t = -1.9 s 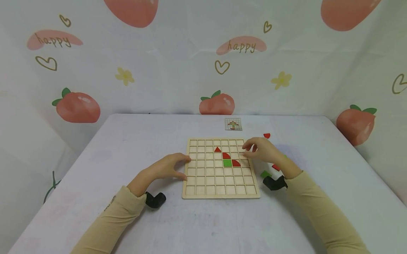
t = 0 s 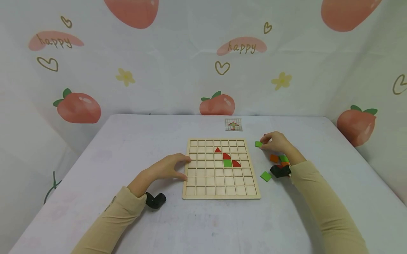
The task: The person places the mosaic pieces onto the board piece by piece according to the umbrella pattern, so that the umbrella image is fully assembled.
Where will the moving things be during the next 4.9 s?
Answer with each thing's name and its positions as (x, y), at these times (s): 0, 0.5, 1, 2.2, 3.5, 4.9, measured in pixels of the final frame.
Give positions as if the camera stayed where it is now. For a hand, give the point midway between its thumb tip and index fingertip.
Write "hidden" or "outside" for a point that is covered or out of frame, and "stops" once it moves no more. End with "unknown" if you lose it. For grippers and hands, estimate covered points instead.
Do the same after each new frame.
green square tile: (259, 144) (259, 143) (256, 143) (244, 149) (230, 154) (220, 155)
right hand: (260, 146) (261, 145) (258, 145) (246, 151) (230, 156) (220, 157)

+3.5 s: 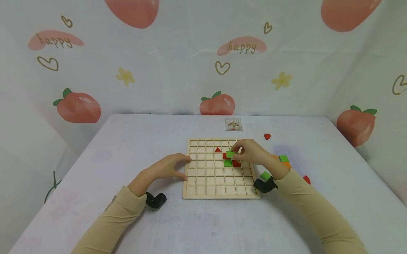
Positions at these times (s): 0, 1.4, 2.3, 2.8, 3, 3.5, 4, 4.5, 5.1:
green square tile: (230, 154) (220, 154) stops
right hand: (230, 156) (220, 157) (218, 158) (217, 158) (217, 158) (218, 158) (225, 153) (245, 149) (269, 155)

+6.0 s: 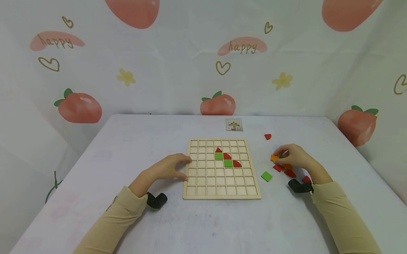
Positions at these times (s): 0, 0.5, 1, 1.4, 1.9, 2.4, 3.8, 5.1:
orange square tile: (275, 158) (273, 156) (266, 155) (259, 156) (254, 158) (248, 159) (231, 162) (220, 163)
right hand: (273, 161) (272, 159) (266, 159) (259, 159) (253, 160) (246, 162) (229, 165) (217, 166)

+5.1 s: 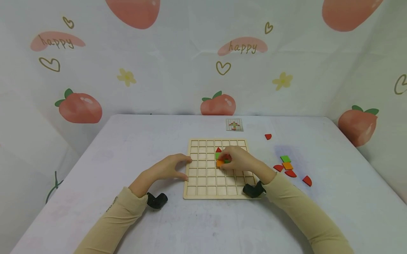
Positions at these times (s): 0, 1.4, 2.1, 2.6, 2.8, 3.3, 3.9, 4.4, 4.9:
right hand: (218, 166) (217, 166) (217, 165) (229, 159) (235, 158) (251, 159) (263, 171) (266, 178) (267, 179)

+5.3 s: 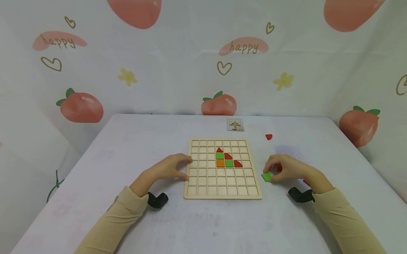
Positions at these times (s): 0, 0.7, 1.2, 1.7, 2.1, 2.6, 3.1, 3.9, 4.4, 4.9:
green square tile: (266, 176) (265, 172) (255, 168) (243, 168) (234, 168) (226, 167) (220, 165) (215, 165) stops
right hand: (266, 180) (267, 175) (255, 171) (242, 171) (234, 172) (225, 170) (219, 169) (214, 168) (213, 167) (211, 166)

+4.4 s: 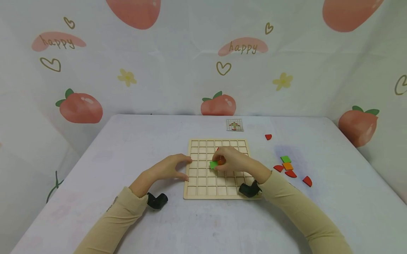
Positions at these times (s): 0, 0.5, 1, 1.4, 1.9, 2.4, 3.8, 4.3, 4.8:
right hand: (212, 167) (211, 166) (209, 166) (208, 167) (208, 166) (215, 162) (274, 163) (278, 170) (278, 170)

